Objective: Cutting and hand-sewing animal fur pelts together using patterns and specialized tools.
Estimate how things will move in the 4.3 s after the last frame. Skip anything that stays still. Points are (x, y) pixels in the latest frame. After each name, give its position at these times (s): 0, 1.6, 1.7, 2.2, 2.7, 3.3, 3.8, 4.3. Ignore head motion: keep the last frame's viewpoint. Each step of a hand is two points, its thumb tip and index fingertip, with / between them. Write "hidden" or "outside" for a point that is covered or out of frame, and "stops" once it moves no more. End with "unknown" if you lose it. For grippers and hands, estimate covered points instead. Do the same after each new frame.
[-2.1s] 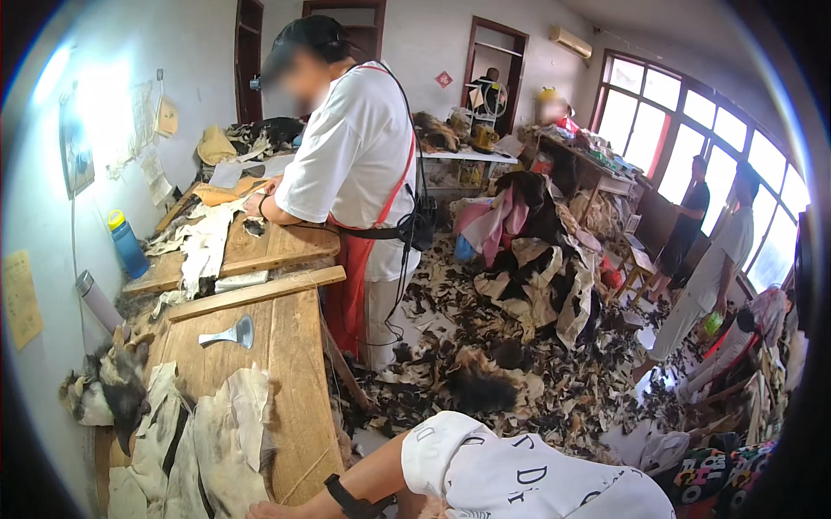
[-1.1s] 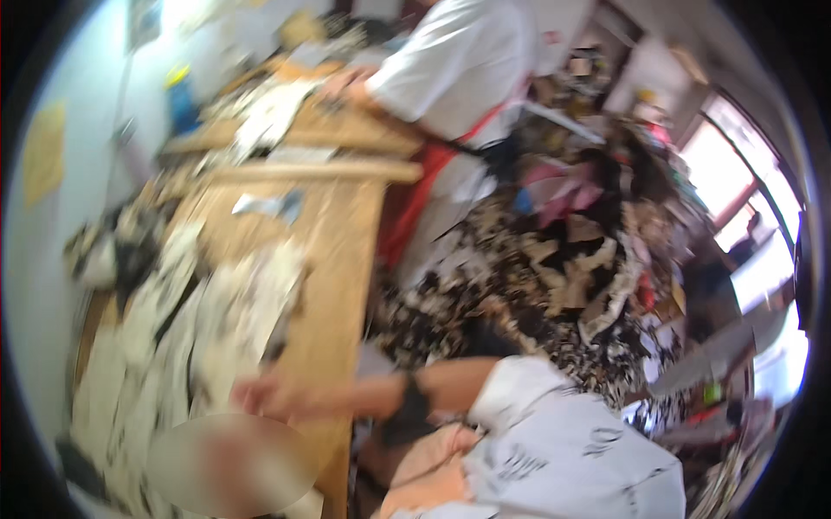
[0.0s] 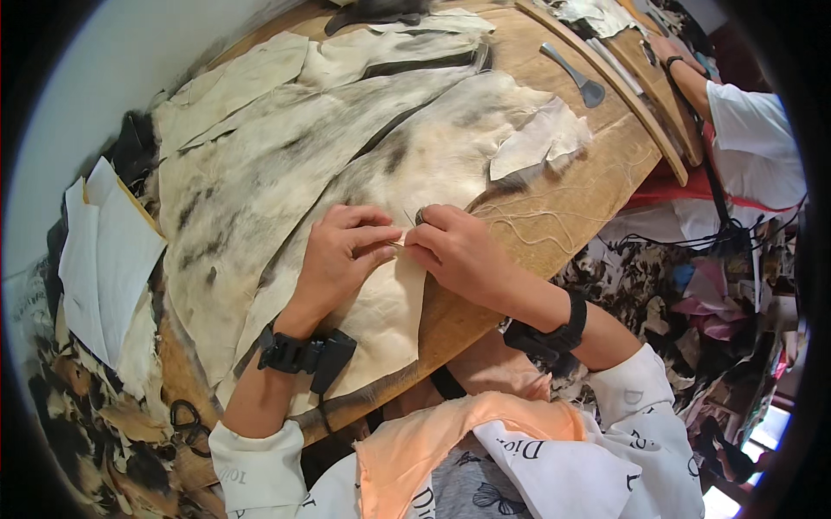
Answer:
stitched patchwork fur panel: (338, 188) (350, 180) (349, 180) (349, 185) (357, 175) (363, 176) (361, 179) (356, 181)
needle with white thread: (413, 234) (469, 249) (468, 258) (474, 346) (411, 272) (434, 297) (404, 278) (437, 274)
left hand: (390, 252)/(397, 232) (388, 252)/(397, 240) (386, 252)/(397, 239) (388, 253)/(398, 242) (411, 276)/(418, 259) (387, 237)/(384, 234) (410, 287)/(409, 251) (394, 247)/(387, 239)
right hand: (413, 252)/(416, 243) (517, 260)/(515, 253) (515, 271)/(513, 266) (536, 406)/(535, 404) (435, 290)/(432, 289) (493, 325)/(486, 325) (440, 300)/(432, 299) (477, 294)/(465, 291)

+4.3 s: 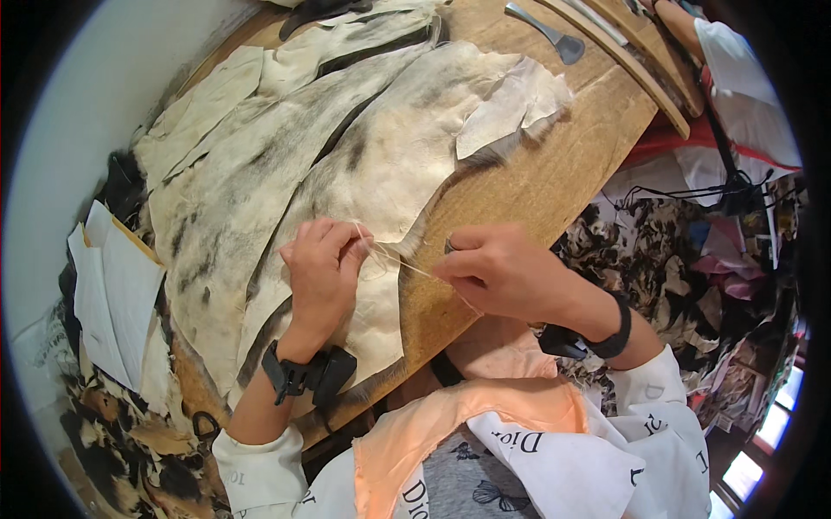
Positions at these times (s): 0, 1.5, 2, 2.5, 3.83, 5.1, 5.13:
stitched patchwork fur panel: (322, 184) (331, 137) (336, 150) (289, 204) (264, 115) (256, 204) (253, 207)
needle with white thread: (413, 267) (568, 257) hidden hidden hidden hidden hidden
left hand: (369, 244)/(361, 237) (380, 253)/(378, 256) (266, 302)/(278, 310) (243, 417)/(237, 411) (171, 231)/(161, 247) (128, 370)/(136, 374) (128, 366)/(139, 370)
right hand: (454, 285)/(440, 283) (629, 212)/(624, 207) (622, 50)/(626, 53) (565, 91)/(541, 71) (433, 22)/(433, 32) (299, 288)/(265, 264) (297, 290)/(264, 266)

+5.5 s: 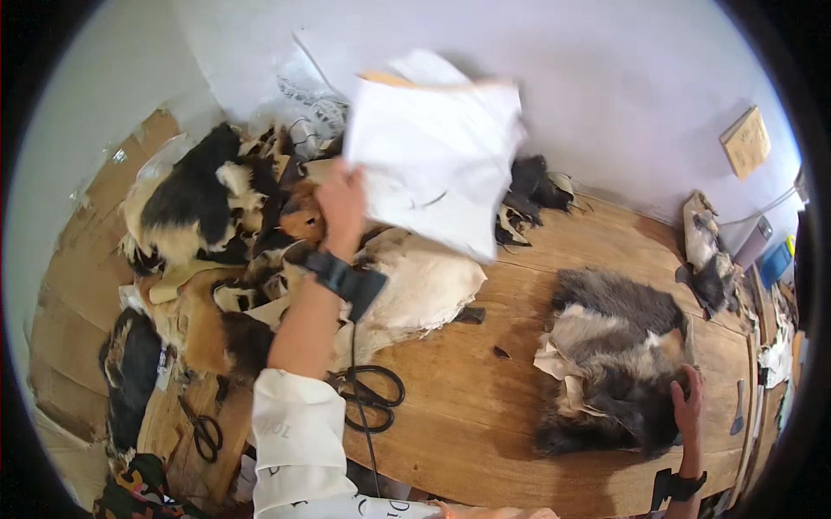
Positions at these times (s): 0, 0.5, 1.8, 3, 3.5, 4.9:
stitched patchwork fur panel: (613, 363) (612, 363) (387, 131) (387, 144) stops
white paper pattern sheets: (432, 156) (373, 142) (361, 199) (361, 199) hidden hidden
black and tan pelt with cream underside: (188, 197) (188, 197) (188, 197) (193, 72) (511, 91) (631, 350)
left hand: (359, 169)/(348, 167) (387, 199)/(368, 180) (264, 133)/(240, 129) (92, 70)/(122, 75) unknown
right hand: (676, 387)/(684, 367) (694, 384)/(690, 378) (508, 83)/(516, 89) (593, 307)/(587, 292) (670, 328)/(687, 269) (711, 394)/(710, 373)

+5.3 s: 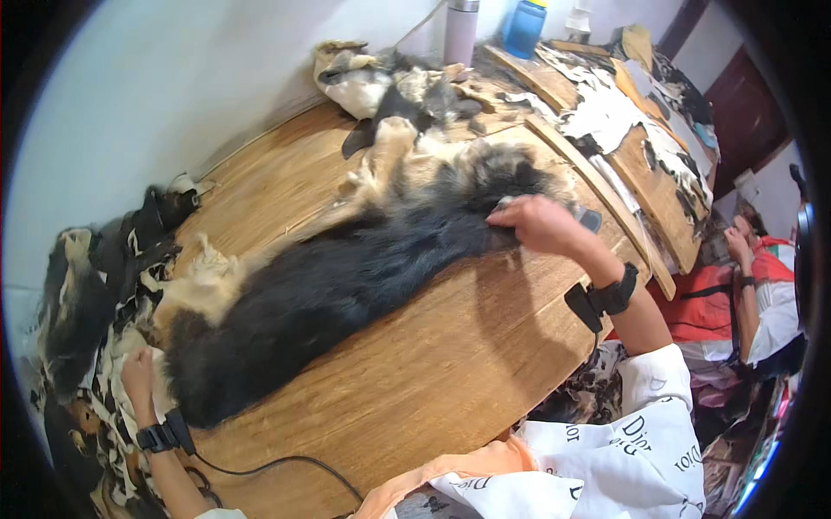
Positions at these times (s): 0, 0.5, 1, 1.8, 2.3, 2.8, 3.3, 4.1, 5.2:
black and tan pelt with cream underside: (357, 272) (313, 290) (316, 287) (363, 345) (350, 373) (397, 352) (382, 349) (381, 326) (428, 328)
left hand: (146, 349)/(148, 350) (198, 326)/(186, 318) (139, 352)/(133, 349) (312, 471)/(292, 442) (325, 480)/(304, 450) outside/(328, 516) (329, 394)/(298, 361) (273, 415)/(247, 379) (511, 364)/(502, 316)
right hand: (519, 223)/(492, 208) (439, 161)/(437, 138) (490, 130)/(492, 117) (560, 344)/(554, 282) (550, 351)/(540, 339) (525, 435)/(506, 431) (490, 311)/(464, 278) (474, 289)/(461, 249) (547, 208)/(535, 193)

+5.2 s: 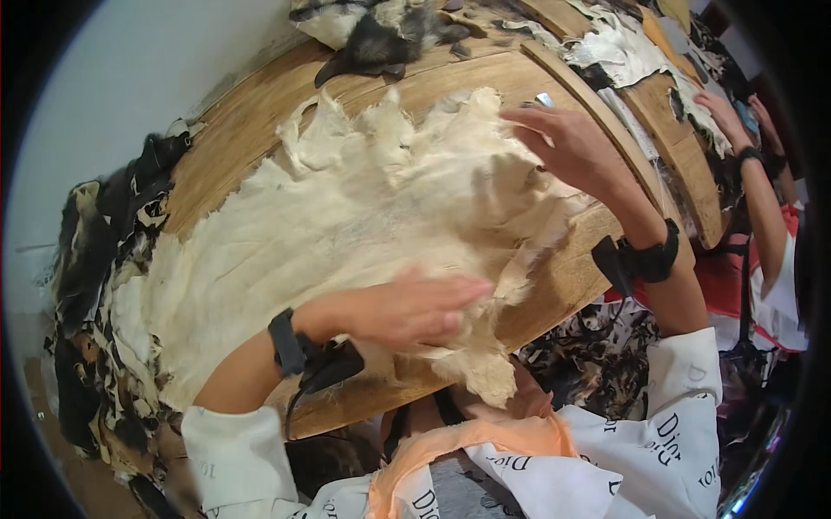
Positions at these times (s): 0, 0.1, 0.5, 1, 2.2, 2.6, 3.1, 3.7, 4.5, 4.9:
black and tan pelt with cream underside: (351, 247) (339, 255) (304, 291) (293, 261) (286, 239) (277, 249) (267, 242) (250, 264) (259, 239) (341, 231)
left hand: (456, 305)/(460, 248) (447, 243)/(477, 210) (368, 203)/(368, 182) (459, 294)/(469, 246) (464, 304)/(478, 260) (467, 306)/(480, 265) (470, 303)/(480, 263) (464, 282)/(461, 234) (465, 284)/(461, 230) (454, 281)/(454, 224)
right hand: (523, 128)/(508, 110) (480, 126)/(464, 109) (412, 161)/(401, 150) (367, 202)/(349, 172) (367, 90)/(373, 87) (318, 109)/(325, 102) (322, 92)/(328, 88) (257, 164)/(268, 158) (249, 113)/(257, 106) (428, 154)/(415, 131)

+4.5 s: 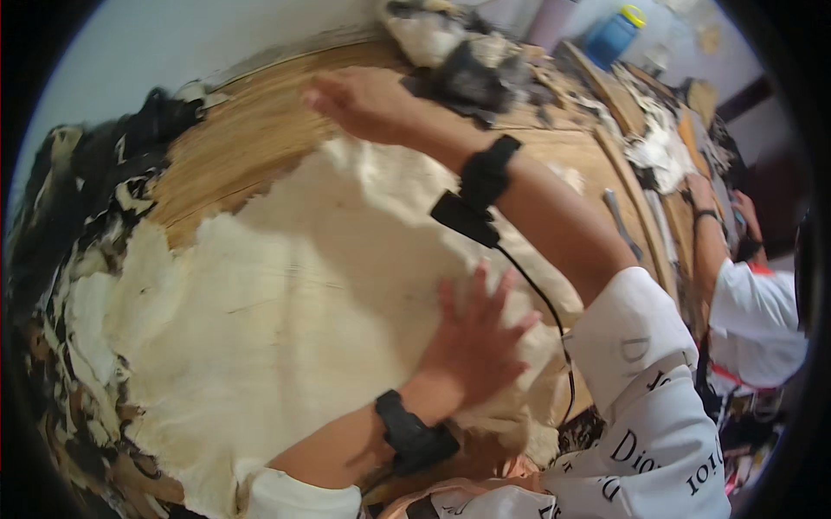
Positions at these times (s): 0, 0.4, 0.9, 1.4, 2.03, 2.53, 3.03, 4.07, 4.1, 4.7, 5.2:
black and tan pelt with cream underside: (338, 305) (407, 296) (433, 316) (484, 297) (444, 308) (476, 327) (457, 336) (429, 347) (423, 350) (400, 340) (420, 343)
left hand: (523, 365)/(529, 313) (508, 359)/(521, 305) (512, 287)/(518, 249) (512, 262)/(514, 217) (517, 244)/(518, 204) (514, 243)/(516, 200) (517, 234)/(520, 192) (526, 240)/(528, 200) (527, 241)/(530, 201) (475, 292)/(485, 243) (466, 287)/(480, 237)
right hand: (317, 104)/(320, 97) (508, 224)/(491, 190) (577, 365)/(576, 344) (559, 398)/(557, 390) (567, 437)/(574, 429) (516, 450)/(524, 467) (512, 454)/(513, 463) (488, 464)/(495, 456) (489, 465)/(494, 456) (443, 452)/(447, 441) (432, 473)/(436, 465)

